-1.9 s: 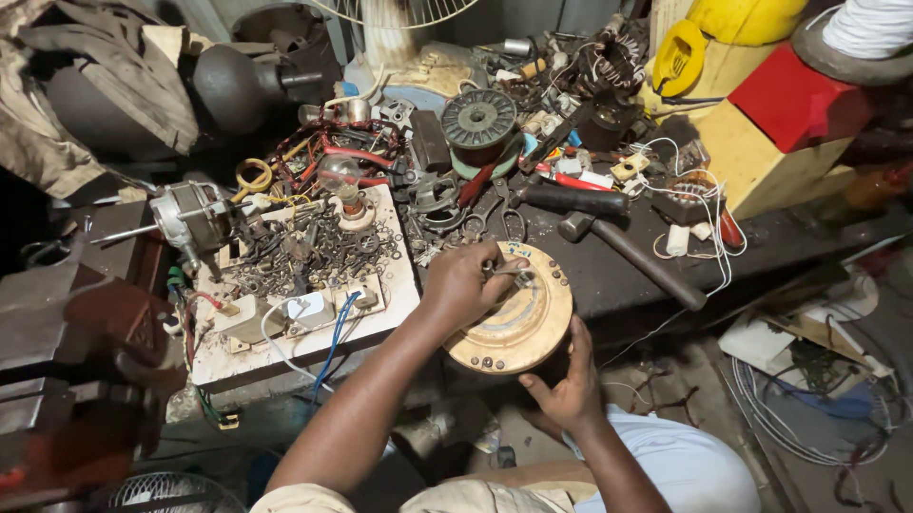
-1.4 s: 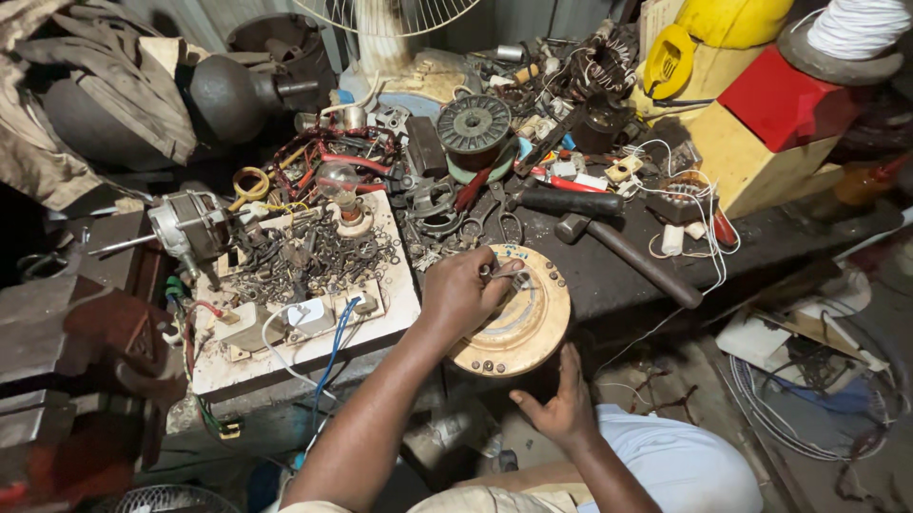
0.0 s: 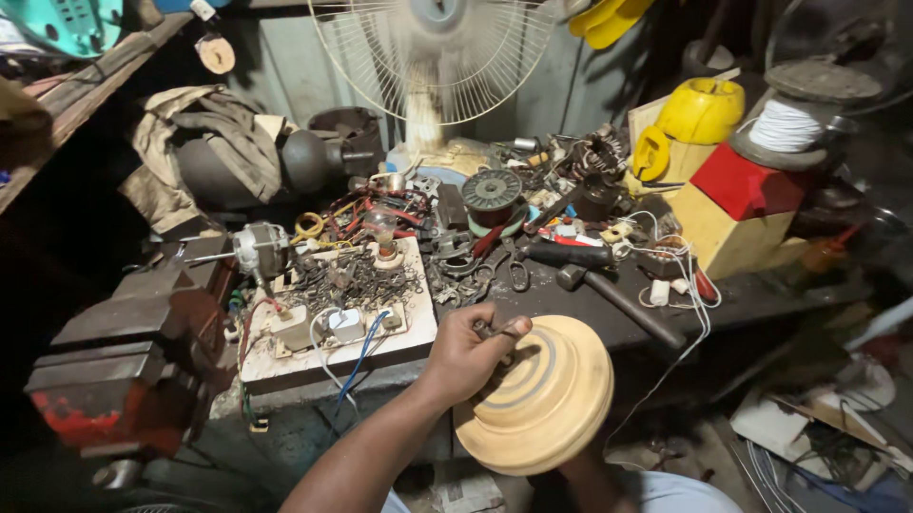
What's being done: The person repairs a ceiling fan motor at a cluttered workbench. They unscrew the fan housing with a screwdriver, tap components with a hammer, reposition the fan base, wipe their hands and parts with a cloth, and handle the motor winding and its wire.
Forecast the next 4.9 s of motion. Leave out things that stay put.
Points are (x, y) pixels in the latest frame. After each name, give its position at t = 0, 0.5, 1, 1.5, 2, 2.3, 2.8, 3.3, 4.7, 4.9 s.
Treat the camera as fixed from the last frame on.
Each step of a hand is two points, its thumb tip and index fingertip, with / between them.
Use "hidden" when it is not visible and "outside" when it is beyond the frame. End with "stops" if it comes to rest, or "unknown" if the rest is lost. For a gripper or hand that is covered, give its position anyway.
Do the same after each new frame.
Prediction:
round cream ceiling fan motor housing: (535, 395) (521, 364) (512, 333) stops
left hand: (524, 324)/(504, 348) (518, 318)/(497, 336) (521, 304)/(500, 303) (516, 294)/(495, 287) (512, 295)/(492, 288) (512, 297)/(493, 287) (512, 298)/(494, 287) (511, 298)/(494, 287) (512, 297)/(490, 291) (513, 297)/(491, 294)
right hand: (560, 384)/(547, 362) (593, 377)/(563, 368) (549, 427)/(564, 359) (511, 434)/(550, 370) (513, 415)/(554, 365) (511, 418)/(550, 371) (511, 416)/(550, 371) (514, 415)/(551, 373) (520, 410)/(557, 366) (520, 410)/(556, 367)

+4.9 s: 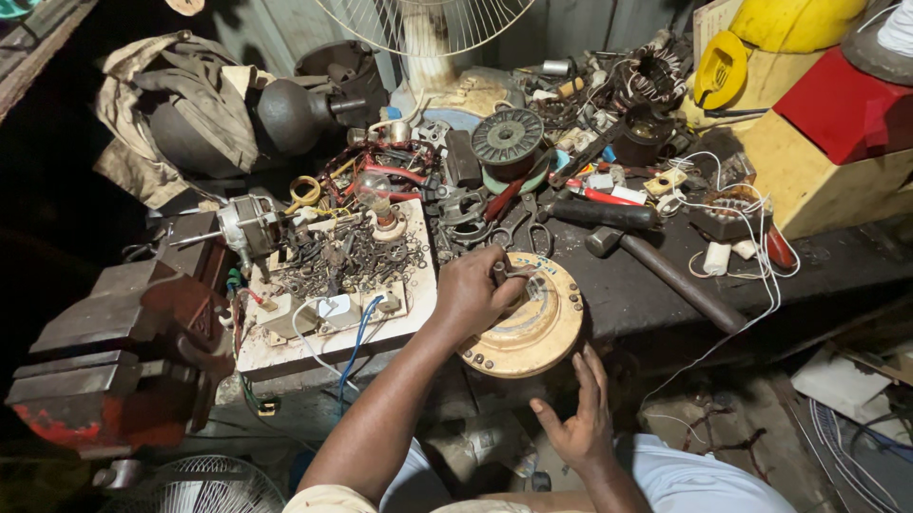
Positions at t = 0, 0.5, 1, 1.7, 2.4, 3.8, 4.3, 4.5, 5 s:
round cream ceiling fan motor housing: (521, 316) (520, 317) (521, 316) (517, 313) (503, 172) (407, 147) stops
dirty beige cloth: (174, 100) (174, 100) (174, 100) (174, 100) (174, 100) (174, 100) (174, 100) (174, 100) (145, 38)
left hand: (525, 277)/(500, 272) (525, 277)/(497, 271) (527, 280)/(500, 272) (531, 280)/(506, 266) (514, 117)/(485, 120) (460, 189)/(474, 179) (517, 153)/(512, 122) (355, 84)/(324, 54) outside
right hand: (536, 400)/(579, 354) (533, 402)/(578, 356) (533, 403)/(578, 358) (536, 399)/(579, 354) (539, 385)/(576, 334) (528, 388)/(557, 342) (522, 366)/(552, 320) (518, 354)/(540, 305) (508, 331)/(503, 303)

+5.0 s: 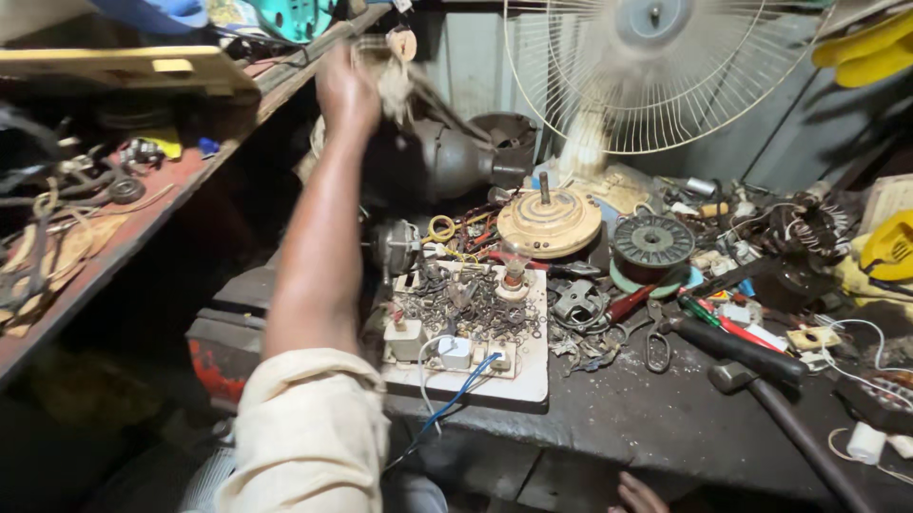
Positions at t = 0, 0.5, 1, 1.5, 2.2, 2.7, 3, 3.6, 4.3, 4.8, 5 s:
dirty beige cloth: (388, 93) (469, 311) outside outside (608, 509) (602, 490) outside outside (661, 491) (649, 449) (683, 445)
right hand: (608, 450)/(607, 416) (545, 510)/(545, 437) outside outside outside outside outside outside outside outside outside/(753, 503)

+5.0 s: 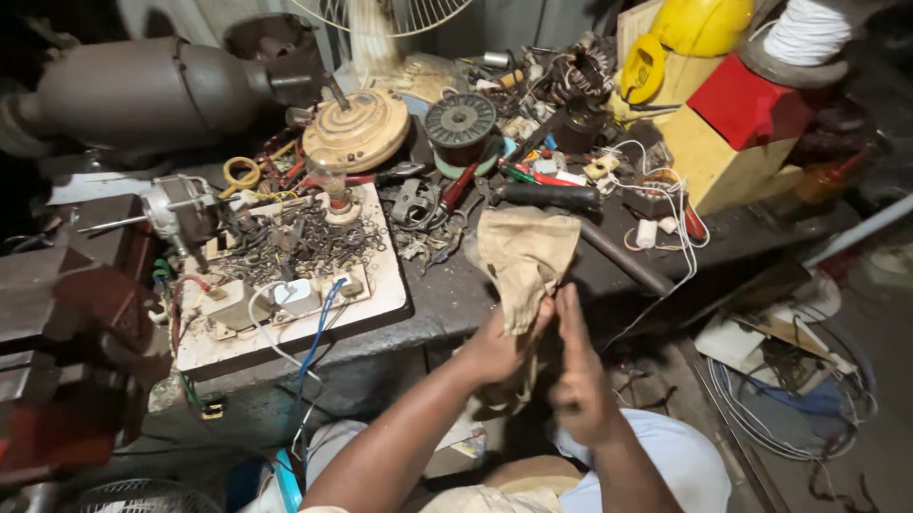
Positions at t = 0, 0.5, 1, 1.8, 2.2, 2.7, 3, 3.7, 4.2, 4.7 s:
dirty beige cloth: (525, 278) (515, 312) (456, 368) (444, 379) (432, 388) (425, 389) (417, 383) (351, 432) (459, 441) (406, 374)
square stator with copper winding: (653, 195) (653, 195) (654, 193) (806, 241) (546, 260) (486, 277) stops
thin white wire: (682, 228) (682, 228) (650, 189) (798, 244) (558, 274) (475, 293) (522, 305) stops
left hand: (548, 306)/(559, 295) (519, 341)/(529, 324) (450, 382)/(469, 372) (436, 391)/(455, 382) (421, 396)/(441, 382) (417, 399)/(442, 394) (427, 414)/(447, 398) (374, 440)/(400, 405) (466, 465)/(477, 438) (390, 350)/(406, 342)
right hand: (570, 382)/(577, 295) (538, 361)/(539, 323) (619, 211)/(680, 149) (766, 253)/(851, 223) (516, 285)/(574, 234) (461, 306)/(503, 248) (496, 385)/(493, 357) (519, 464)/(505, 433) (523, 496)/(454, 477) (542, 415)/(428, 404)

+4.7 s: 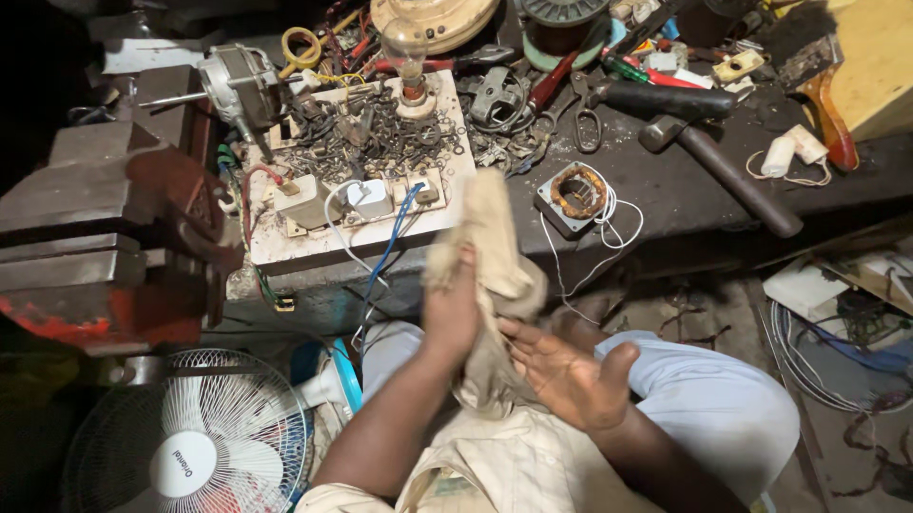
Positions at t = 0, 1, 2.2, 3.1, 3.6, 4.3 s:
dirty beige cloth: (488, 285) (531, 355) (558, 358) (585, 359) (590, 302) (544, 279)
left hand: (474, 259)/(488, 252) (531, 342)/(562, 342) (601, 374)/(603, 361) (588, 369)/(607, 363) (582, 321)/(605, 300) (540, 275)/(564, 263)
right hand: (641, 346)/(509, 318) (529, 401)/(514, 360) (595, 372)/(606, 346) (905, 389)/(780, 239) (790, 401)/(649, 263) (542, 331)/(548, 306)

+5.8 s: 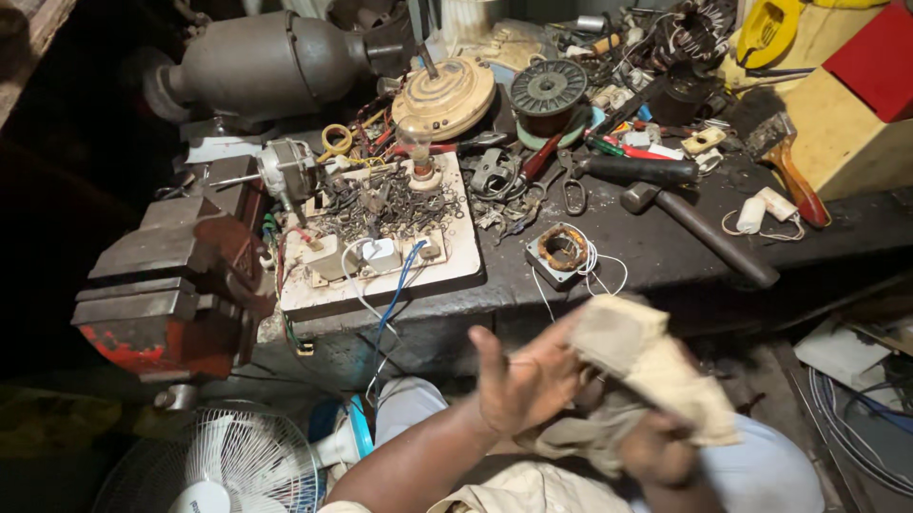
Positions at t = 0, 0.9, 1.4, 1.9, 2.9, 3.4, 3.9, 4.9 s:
dirty beige cloth: (642, 378) (582, 353) (514, 354) (427, 278) (274, 144) stops
square stator with copper winding: (559, 254) (559, 254) (559, 254) (559, 254) (562, 256) (550, 275) (573, 281) (555, 263)
thin white wire: (599, 274) (599, 274) (599, 274) (599, 274) (605, 272) hidden hidden (590, 357)
left hand: (466, 335)/(600, 302) (580, 432)/(577, 352) (486, 341)/(512, 307) unknown
right hand: (656, 401)/(659, 339) (587, 355)/(603, 329) (568, 443)/(555, 378) (587, 436)/(586, 379) (644, 258)/(642, 248) unknown

